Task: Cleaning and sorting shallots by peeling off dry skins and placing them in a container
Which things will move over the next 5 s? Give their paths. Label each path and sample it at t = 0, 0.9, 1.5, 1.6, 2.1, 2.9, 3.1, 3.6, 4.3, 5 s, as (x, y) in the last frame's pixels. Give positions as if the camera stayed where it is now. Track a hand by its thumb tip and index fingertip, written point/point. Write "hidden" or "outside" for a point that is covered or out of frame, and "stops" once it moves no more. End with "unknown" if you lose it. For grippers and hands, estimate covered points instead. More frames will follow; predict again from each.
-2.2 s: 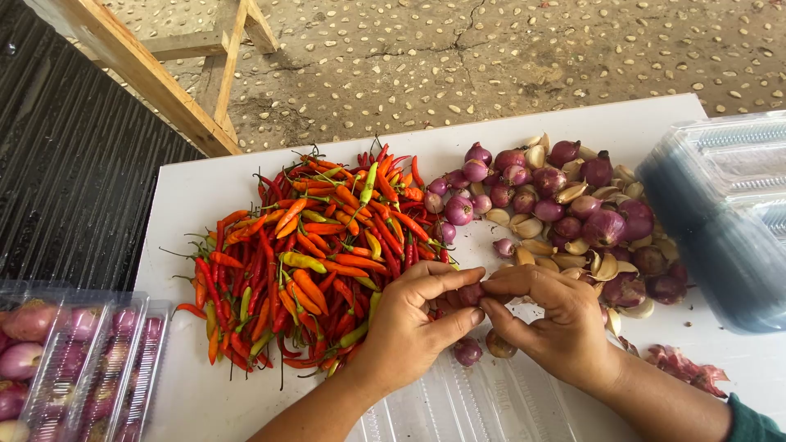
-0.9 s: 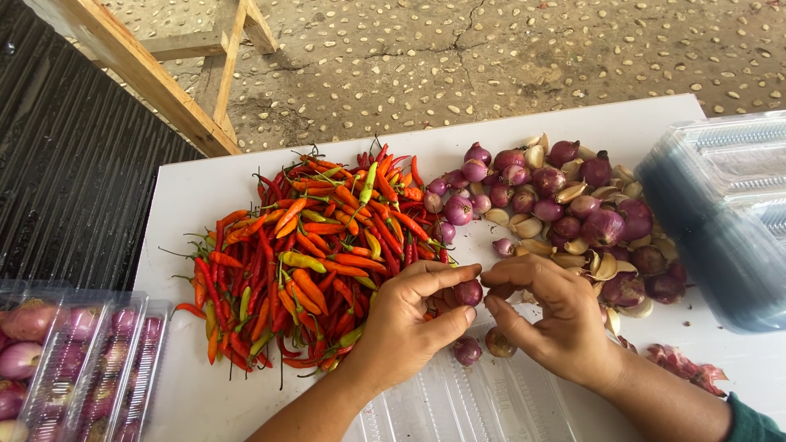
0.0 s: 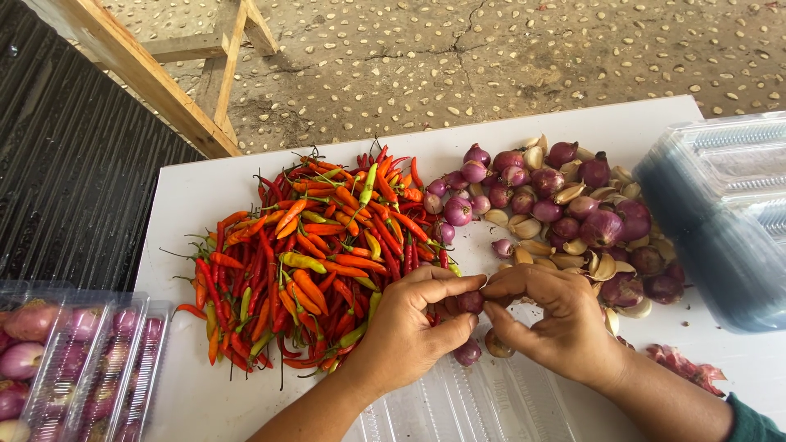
small purple shallot: (469, 301) (469, 297) (466, 294) (468, 296) (468, 290) (474, 306) (479, 314) (469, 299) (467, 292) (467, 292)
left hand: (471, 317)/(485, 279) (476, 315)/(482, 277) (477, 315)/(476, 269) (478, 317)/(477, 272) (473, 310)/(477, 264) (478, 326)/(474, 307) (484, 334)/(482, 310) (476, 320)/(479, 285) (473, 309)/(473, 277) (474, 309)/(473, 276)
right hand: (488, 305)/(486, 297) (485, 304)/(489, 297) (487, 302)/(489, 288) (486, 303)/(493, 292) (506, 284)/(495, 275) (495, 305)/(498, 302) (510, 292)/(512, 293) (528, 260)/(509, 254) (487, 302)/(483, 286) (499, 298)/(488, 284)

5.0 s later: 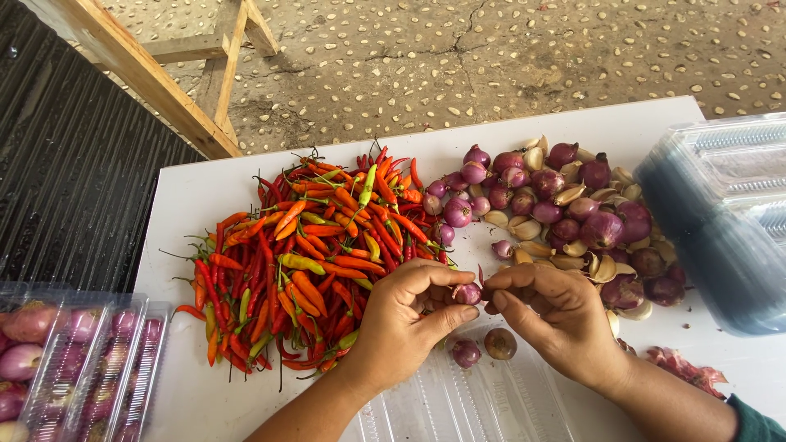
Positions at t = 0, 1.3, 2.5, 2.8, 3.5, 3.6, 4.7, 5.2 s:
left hand: (474, 311)/(472, 278) (484, 320)/(476, 299) (479, 315)/(479, 302) (467, 307)/(468, 281) (467, 303)/(469, 275) (466, 301)/(471, 274) (471, 306)/(469, 279) (480, 317)/(477, 292)
right hand: (498, 299)/(488, 285) (501, 288)/(504, 291) (508, 286)/(512, 287) (515, 272)/(501, 260) (503, 278)/(491, 266) (496, 289)/(489, 272) (498, 287)/(494, 280) (509, 283)/(509, 274)

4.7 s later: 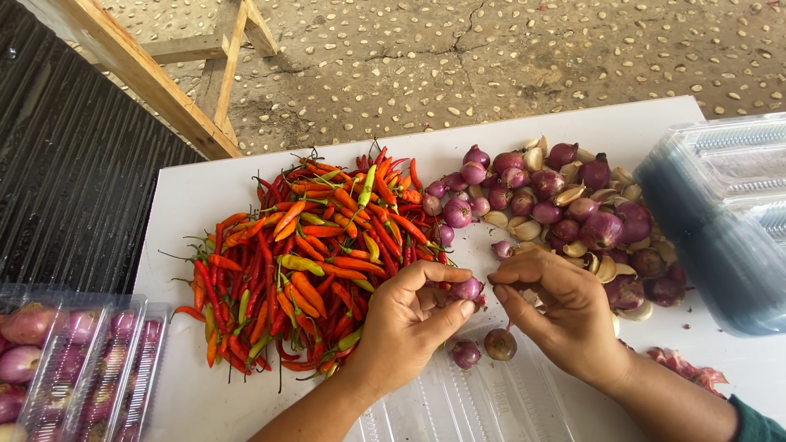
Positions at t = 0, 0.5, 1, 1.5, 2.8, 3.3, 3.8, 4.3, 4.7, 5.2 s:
small purple shallot: (465, 289) (474, 300) (453, 282) (459, 287) (472, 303) (470, 304) (468, 299) (473, 308) (477, 308) (468, 296)
left hand: (471, 307)/(468, 280) (480, 318)/(476, 293) (457, 300)/(454, 275) (462, 297)/(464, 276) (481, 316)/(477, 293) (477, 316)/(477, 299) (477, 316)/(468, 291) (474, 317)/(477, 306) (474, 328)/(480, 299) (454, 289)/(468, 279)
right hand: (498, 288)/(493, 280) (509, 283)/(508, 275) (521, 317)/(518, 315) (497, 292)/(478, 288) (490, 315)/(486, 298) (490, 312)/(486, 298) (491, 304)/(486, 292) (496, 310)/(497, 303) (514, 273)/(507, 260) (498, 281)/(494, 252)

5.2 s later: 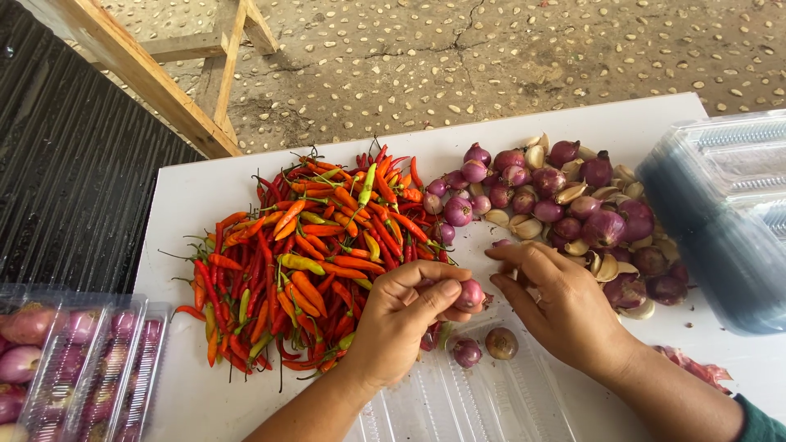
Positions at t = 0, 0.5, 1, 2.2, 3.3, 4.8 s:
small purple shallot: (469, 295) (476, 299) (471, 292) (489, 383) (500, 380) (500, 380)
left hand: (455, 287)/(469, 278) (471, 302)/(480, 282) (469, 300)/(473, 275) (477, 311)/(473, 307) (465, 353)/(448, 354) (463, 337)/(460, 326)
right hand: (499, 279)/(495, 251) (493, 305)/(490, 285) (489, 292)/(490, 284) (485, 396)/(480, 385) (480, 308)/(487, 310) (667, 402)/(657, 394)

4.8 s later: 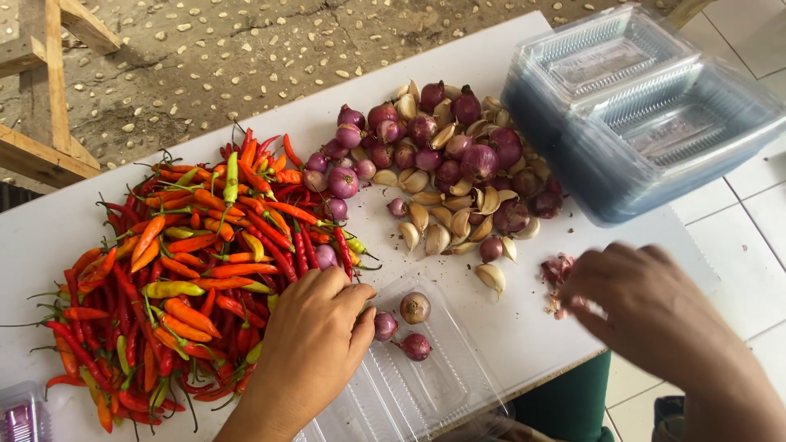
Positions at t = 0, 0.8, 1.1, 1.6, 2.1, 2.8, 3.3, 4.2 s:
large purple shallot: (479, 162) (479, 162) (472, 162) (335, 252) (338, 259) (355, 266) (356, 269) (343, 275)
left hand: (373, 310)/(368, 300) (379, 302)/(374, 284) (387, 302)/(367, 282) (350, 288)/(298, 218) (348, 288)/(333, 227) (326, 276)/(336, 254) (256, 278)/(284, 264) (324, 279)/(315, 280)
right hand: (566, 306)/(558, 301) (487, 178)/(487, 161) (471, 187)/(471, 141) (351, 283)/(334, 225) (372, 243)/(361, 240) (370, 305)/(354, 237) (371, 297)/(347, 245) (361, 300)/(342, 254)

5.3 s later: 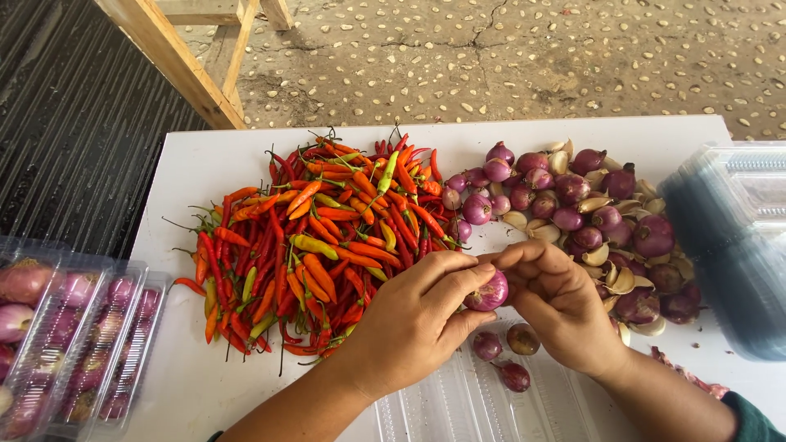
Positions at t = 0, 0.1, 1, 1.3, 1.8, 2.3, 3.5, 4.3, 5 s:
large purple shallot: (486, 289) (490, 291) (531, 419) (518, 415) (536, 394) stops
large dark purple shallot: (653, 235) (653, 235) (653, 235) (653, 235) hidden hidden (497, 300) (494, 303) (497, 295)
left hand: (494, 312)/(494, 270) (497, 314)/(496, 272) (486, 342)/(463, 331) (481, 348)/(459, 330) (484, 332)/(463, 326) (496, 334)/(490, 314) (508, 325)/(507, 278) (499, 324)/(504, 275) (499, 314)/(505, 272)
right hand: (507, 296)/(501, 268) (524, 282)/(500, 269) outside/(508, 426) outside/(507, 421) (644, 227)/(640, 200) (660, 245)/(661, 221) (514, 324)/(518, 289) (513, 299)/(514, 292) (500, 334)/(508, 275)

